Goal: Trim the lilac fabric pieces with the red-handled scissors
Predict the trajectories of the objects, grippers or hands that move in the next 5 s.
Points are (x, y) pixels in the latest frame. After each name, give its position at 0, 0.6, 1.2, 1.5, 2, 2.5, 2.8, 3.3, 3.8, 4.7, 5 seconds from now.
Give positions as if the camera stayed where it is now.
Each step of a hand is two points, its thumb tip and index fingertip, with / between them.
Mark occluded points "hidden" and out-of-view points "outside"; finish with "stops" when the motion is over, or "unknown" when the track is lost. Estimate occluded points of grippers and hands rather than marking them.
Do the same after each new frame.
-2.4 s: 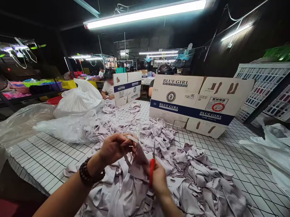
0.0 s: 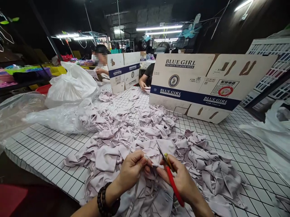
red and yellow handled scissors: (168, 166) (160, 171) (160, 171) (159, 172) (174, 169) (165, 164) (151, 161) (166, 161) (168, 166) (174, 179) (173, 187)
lilac fabric garment: (152, 157) (151, 158) (151, 158) (152, 157) (154, 157) (130, 152) (130, 152) (143, 155) (162, 143) (140, 151) (142, 153)
left hand: (150, 156)/(150, 166) (150, 161)/(147, 173) (152, 163)/(150, 172) (150, 163)/(150, 173) (148, 160)/(147, 171) (111, 148)/(109, 149) (112, 151)/(111, 149) (144, 136)/(145, 133) (137, 129)/(140, 134) (136, 168)/(130, 168) (142, 171)/(137, 175)
right hand: (154, 169)/(160, 168) (155, 178)/(162, 177) (156, 176)/(164, 179) (157, 176)/(163, 180) (163, 169)/(173, 176) (156, 169)/(163, 167) (151, 165)/(154, 163) (163, 167)/(165, 165) unknown

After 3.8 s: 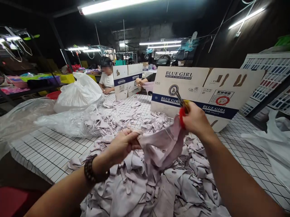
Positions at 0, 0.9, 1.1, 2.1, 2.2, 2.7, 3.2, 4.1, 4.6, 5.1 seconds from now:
red and yellow handled scissors: (169, 171) (174, 183) (173, 191) (174, 170) (173, 173) (167, 173) (166, 174) (158, 167) (185, 160) (178, 169)
lilac fabric garment: (162, 146) (141, 155) (143, 156) (147, 147) (147, 147) (143, 147) (141, 146) (139, 147) (135, 154) (132, 100)
left hand: (139, 133)/(142, 137) (138, 172)/(131, 172) (143, 173)/(138, 178) (155, 156)/(156, 167) (155, 158)/(156, 168) (153, 163)/(155, 172) (156, 165)/(155, 172) (149, 157)/(150, 163) (142, 154)/(147, 152) (141, 130)/(136, 129)

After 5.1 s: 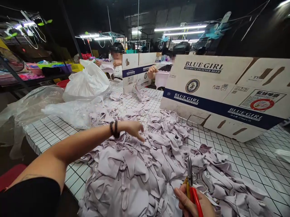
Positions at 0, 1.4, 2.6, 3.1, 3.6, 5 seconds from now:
red and yellow handled scissors: (190, 186) (229, 202) (187, 166) (251, 139) (150, 187) (141, 163)
lilac fabric garment: hidden (151, 162) (148, 152) (151, 122) (139, 151) (138, 147)
left hand: (148, 132)/(142, 129) (115, 136)/(107, 130) (176, 128)/(163, 142) (158, 109)/(160, 110) (123, 159)/(118, 149) (129, 164)/(134, 174)
right hand: (173, 187)/(178, 196) (210, 198)/(212, 200) (168, 173)/(172, 157) (211, 136)/(210, 135) (141, 188)/(143, 189) (129, 168)/(133, 165)

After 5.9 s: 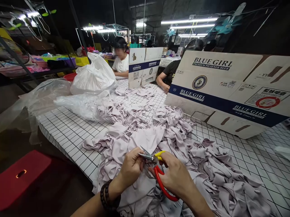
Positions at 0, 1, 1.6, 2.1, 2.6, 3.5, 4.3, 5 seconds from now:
red and yellow handled scissors: (155, 162) (157, 163) (170, 137) (181, 134) (180, 139) (175, 151) (166, 173) (159, 158)
lilac fabric garment: (147, 140) (147, 140) (144, 139) (145, 138) (160, 132) (139, 124) (142, 148) (138, 149)
left hand: (144, 154)/(145, 164) (146, 152)/(146, 162) (125, 146)/(126, 153) (114, 144)/(117, 149) (117, 111)/(123, 109) (128, 81)/(134, 81) (155, 166)/(160, 176) (147, 164)/(150, 168)
right hand: (152, 167)/(157, 164) (153, 166)/(165, 172) (165, 140)/(164, 135) (173, 137)/(176, 135) unknown

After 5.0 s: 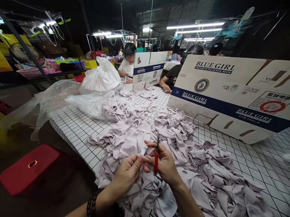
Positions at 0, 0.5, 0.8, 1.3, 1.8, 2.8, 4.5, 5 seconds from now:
red and yellow handled scissors: (157, 153) (153, 149) (161, 163) (159, 163) (160, 164) (164, 168) hidden hidden
left hand: (145, 157)/(149, 162) (143, 149)/(145, 158) (146, 149)/(147, 158) (145, 153)/(147, 162) (147, 153)/(148, 164) (148, 152)/(148, 162) (143, 111)/(141, 110) (150, 107)/(149, 106)
right hand: (146, 156)/(148, 148) (142, 152)/(146, 152) (152, 168)/(162, 165) (152, 169)/(163, 168) (153, 166)/(166, 171) (153, 169)/(165, 172) unknown

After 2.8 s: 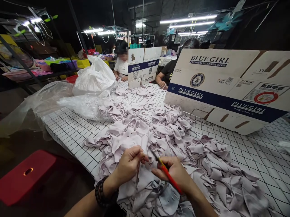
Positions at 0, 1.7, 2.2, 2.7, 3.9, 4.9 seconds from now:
red and yellow handled scissors: (164, 167) hidden hidden hidden (178, 200) hidden
lilac fabric garment: hidden (146, 106) (147, 104) (148, 99) (160, 148) (156, 118)
left hand: (147, 151)/(147, 162) (140, 110)/(138, 108) (147, 105)/(146, 104) (159, 80)/(157, 83) (155, 141)/(151, 144) (164, 96)/(162, 98)

